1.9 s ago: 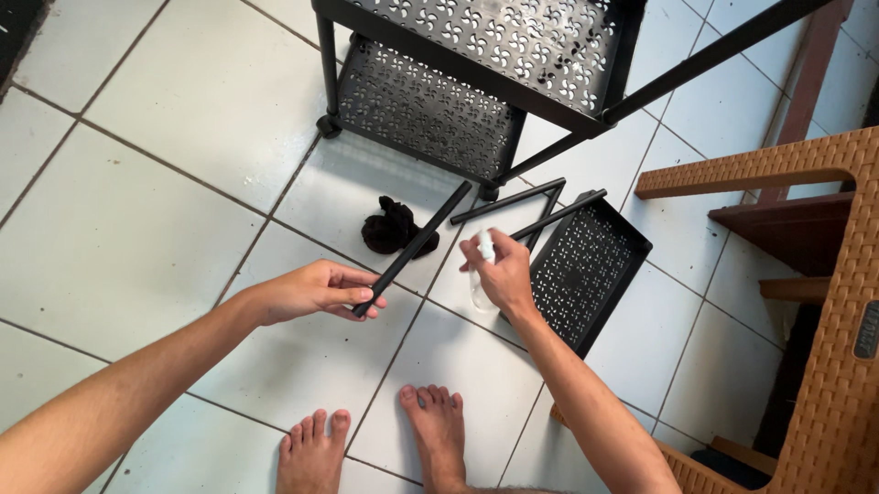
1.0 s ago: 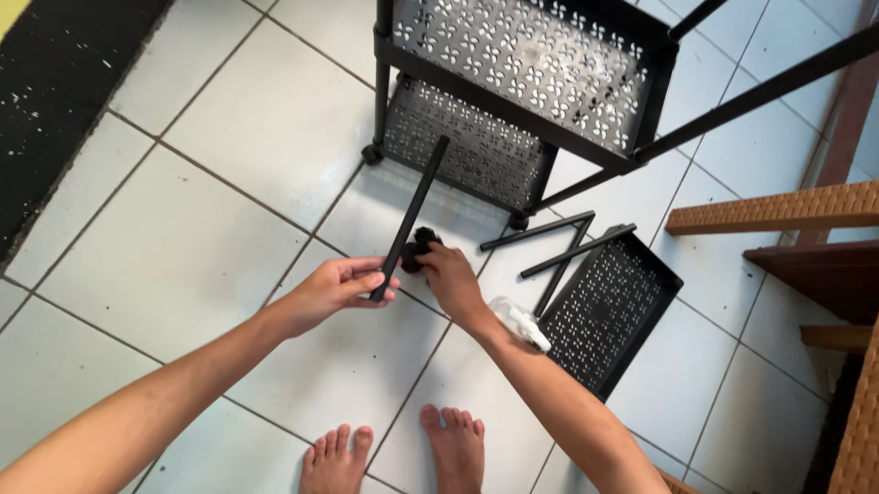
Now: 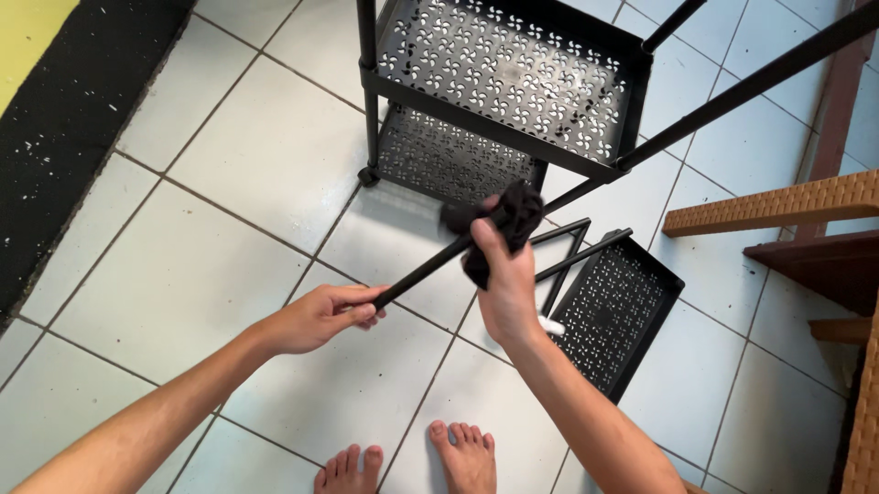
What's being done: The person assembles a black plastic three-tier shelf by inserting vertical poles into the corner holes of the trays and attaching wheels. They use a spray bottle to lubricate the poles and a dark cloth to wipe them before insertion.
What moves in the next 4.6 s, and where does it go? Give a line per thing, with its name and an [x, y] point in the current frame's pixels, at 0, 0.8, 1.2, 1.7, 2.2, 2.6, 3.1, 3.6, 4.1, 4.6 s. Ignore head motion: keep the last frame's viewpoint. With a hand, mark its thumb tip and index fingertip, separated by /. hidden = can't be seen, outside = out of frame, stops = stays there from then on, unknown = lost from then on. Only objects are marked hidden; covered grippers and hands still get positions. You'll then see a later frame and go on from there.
black plastic pole: [439, 259] [438, 244] [403, 290] [443, 255] hidden outside outside [831, 57] outside outside
dark cloth: [500, 228] [401, 282] [470, 205] [447, 283] [484, 310] stops
black tiered shelf cart: [492, 103] [492, 103] [492, 103] [492, 103] [492, 103] [602, 101] [599, 112] [552, 95] [586, 109] [592, 107]
left hand: [369, 307]/[389, 286] [384, 286]/[412, 306] [348, 360]/[373, 335] [419, 298]/[440, 258] [828, 93]/outside [878, 94]/[820, 113] [741, 37]/[669, 39] [801, 80]/[811, 67] [732, 121]/[749, 126] [805, 96]/[824, 104]
right hand: [481, 227]/[486, 208] [406, 309]/[399, 282] [472, 207]/[477, 192] [452, 264]/[452, 210] unknown

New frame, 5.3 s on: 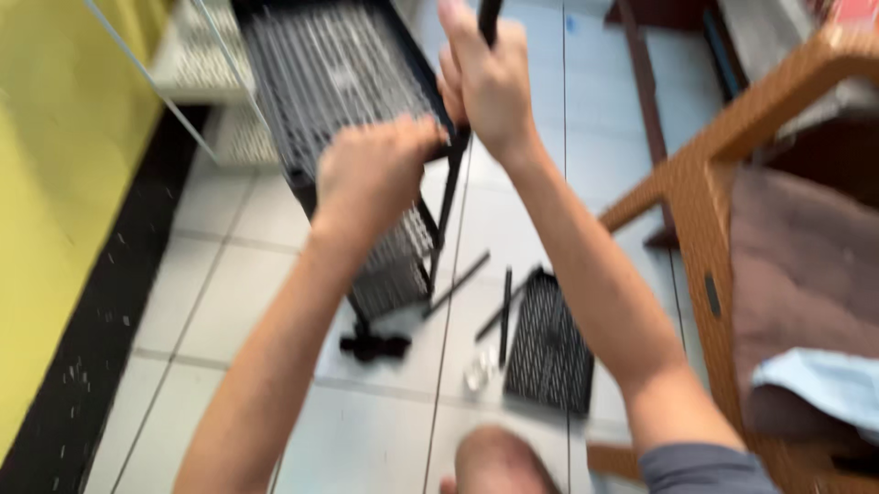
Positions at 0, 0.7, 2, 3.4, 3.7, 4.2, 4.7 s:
black plastic pole: [505, 305] [505, 305] [453, 278] [432, 320] [388, 330] [366, 335] [403, 324]
clear spray bottle: [478, 370] [478, 370] [483, 301] [472, 251] [436, 260] [366, 268] [366, 268]
dark cloth: [374, 344] [374, 344] [374, 344] [374, 344] [374, 344] [355, 317] [388, 273]
left hand: [428, 137]/[437, 147] [404, 184]/[395, 116] [449, 287]/[455, 298] [405, 345]/[412, 343] [360, 364]/[369, 361] [335, 366]/[348, 364] [368, 359]/[383, 354]
right hand: [456, 13]/[473, 81] [480, 297]/[485, 285] [463, 320]/[482, 302] [472, 264]/[484, 259] [467, 297]/[495, 290] [385, 339]/[372, 331] [418, 297]/[402, 289]

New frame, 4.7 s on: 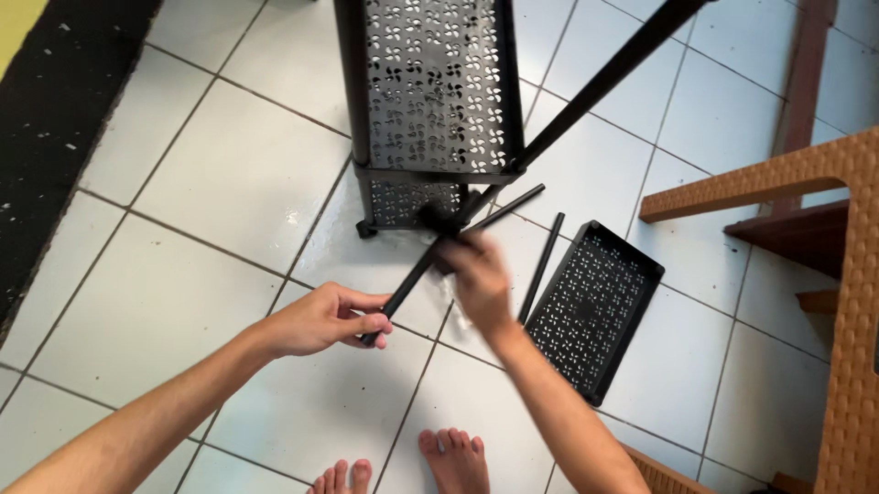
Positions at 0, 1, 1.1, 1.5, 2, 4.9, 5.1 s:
black plastic pole: [422, 266] [408, 328] [414, 329] [395, 341] [401, 226] hidden hidden
black plastic pole: [505, 209] [505, 209] [505, 209] [505, 209] [505, 209] [497, 219] [526, 193]
dark cloth: [444, 233] [396, 347] [395, 348] [451, 238] [417, 292] stops
black tiered shelf cart: [433, 99] [433, 99] [433, 99] [433, 99] [433, 99] hidden [390, 87]
left hand: [383, 318]/[399, 312] [404, 300]/[422, 304] [407, 304]/[428, 299] [406, 340]/[414, 347] [402, 255]/[407, 214] unknown
right hand: [460, 258]/[446, 245] [415, 436]/[397, 365] [403, 383]/[401, 364] [451, 248]/[457, 233] [401, 314]/[404, 263] [483, 225]/[493, 245] [505, 199]/[507, 212]

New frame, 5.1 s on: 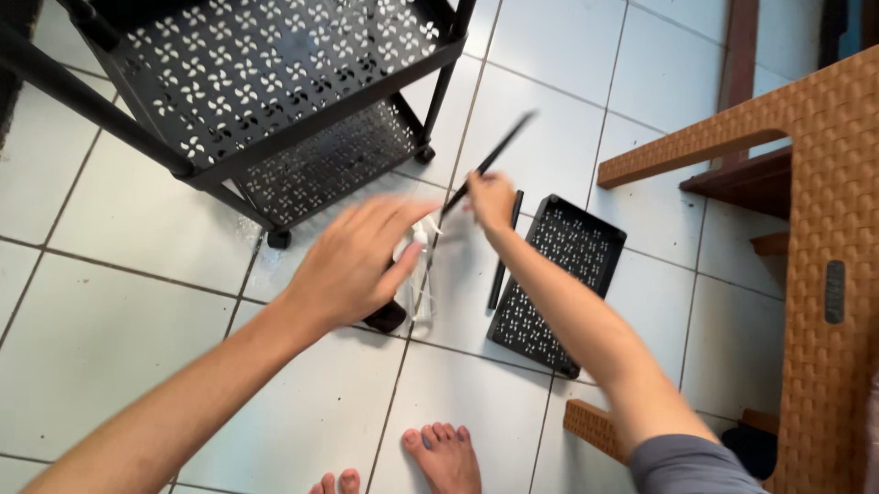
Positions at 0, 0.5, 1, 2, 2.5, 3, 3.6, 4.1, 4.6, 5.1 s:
black plastic pole: [486, 163] [374, 189] [359, 200] [390, 248] [377, 245] [368, 231] [373, 249] [369, 237] [274, 205] [292, 170]
clear spray bottle: [422, 281] [422, 281] [411, 271] [431, 265] [464, 207] [457, 212] stops
dark cloth: [386, 316] [386, 316] [386, 316] [386, 316] [386, 316] [369, 256] [388, 174] [353, 235] [360, 295] [358, 286]
left hand: [422, 240]/[432, 195] [373, 249]/[382, 246] [351, 238]/[370, 232] [360, 284]/[379, 276] [350, 279]/[374, 273] [340, 270]/[365, 262] [343, 295]/[364, 275] [336, 290]/[332, 266] [226, 218]/[238, 192] [133, 231]/[140, 142]
right hand: [465, 174]/[470, 186] [408, 227]/[438, 196] [406, 287]/[413, 255] [411, 272]/[411, 254] [463, 200]/[499, 170] [367, 279]/[358, 266] [405, 175]/[393, 153] [350, 243]/[344, 220] [356, 304]/[352, 286] [294, 263]/[281, 225]

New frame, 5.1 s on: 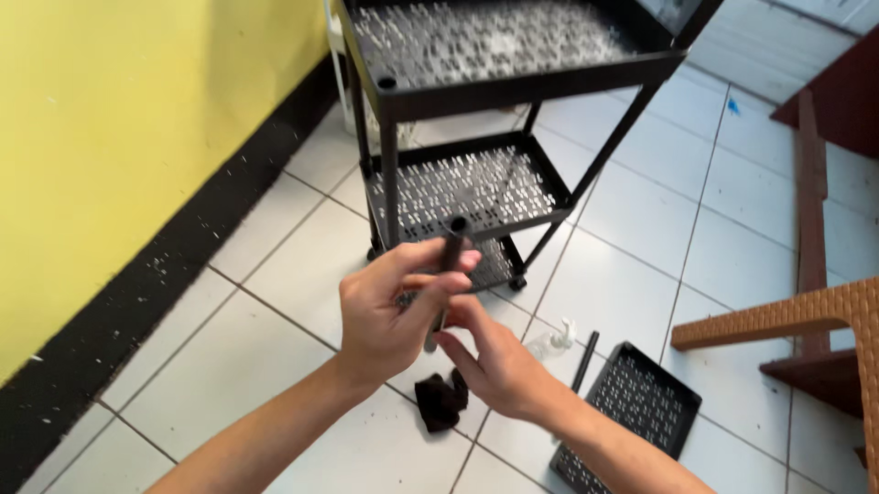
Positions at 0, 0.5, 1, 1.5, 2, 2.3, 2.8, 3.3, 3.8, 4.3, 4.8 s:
black plastic pole: [445, 281] outside [457, 1] [442, 39] hidden hidden hidden hidden [394, 111] stops
black plastic pole: [580, 373] [580, 373] [580, 373] [580, 373] [580, 373] [567, 379] [626, 262] [516, 284] [485, 293] [485, 289] [485, 307]
clear spray bottle: [549, 344] [549, 344] [549, 344] [549, 344] [549, 344] [549, 344] [549, 344] [549, 344] [530, 345] [514, 346] [543, 315]
black tiered shelf cart: [467, 185] [464, 206] [469, 207] [471, 212] [457, 215] [475, 213] [467, 205] stops
left hand: [447, 277]/[450, 243] [351, 105]/[418, 150] [380, 152]/[432, 227] [401, 176]/[433, 219] [386, 196]/[403, 221] [416, 213]/[426, 211] [474, 333]/[466, 298] [491, 333]/[506, 325] [464, 324]/[477, 321] [462, 318]/[476, 319] [460, 332]/[473, 340]
right hand: [454, 333]/[447, 309] outside/[488, 39] [388, 34]/[420, 113] [392, 30]/[414, 106] [613, 211]/[629, 205] [572, 347]/[586, 342] [622, 256]/[635, 255] [581, 293]/[603, 255] [513, 341]/[510, 328] [495, 339]/[499, 334] [530, 296]/[529, 295]

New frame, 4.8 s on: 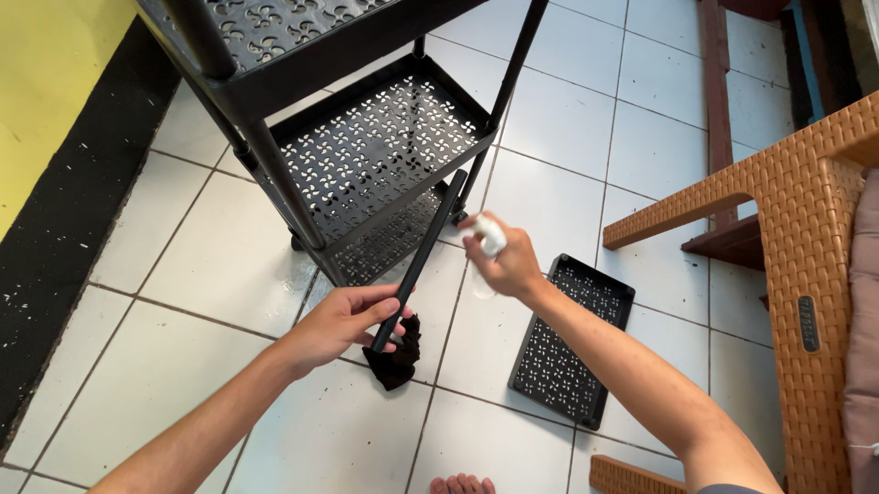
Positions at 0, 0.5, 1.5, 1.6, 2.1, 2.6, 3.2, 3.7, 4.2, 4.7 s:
black plastic pole: [199, 34] [199, 34] outside outside outside outside stops
black plastic pole: [419, 261] [421, 256] [362, 265] [357, 208] outside outside outside outside outside outside
clear spray bottle: [485, 251] [502, 252] [503, 283] stops
black tiered shelf cart: [371, 148] [371, 148] [392, 142] [395, 140] [373, 153] [368, 154] [387, 140] [402, 172] stops
black perforated tray: [573, 342] [573, 342] [573, 342] [573, 342] [573, 342] [573, 342] [573, 342] [573, 342] [603, 344] [762, 291]
left hand: [395, 298]/[413, 300] [392, 306]/[407, 292] outside outside/[250, 26] [288, 122]/[332, 174] [333, 157]/[358, 201] [350, 180]/[363, 211] [412, 296]/[408, 274] [551, 360]/[552, 331] [671, 335]/[666, 263]
right hand: [466, 238]/[465, 235] [490, 242]/[514, 214] [341, 298]/[324, 299] [327, 249]/[309, 252] outside/[536, 64] outside outside/[249, 30] [592, 286]/[626, 268] [633, 389]/[645, 364] [723, 379]/[745, 367]

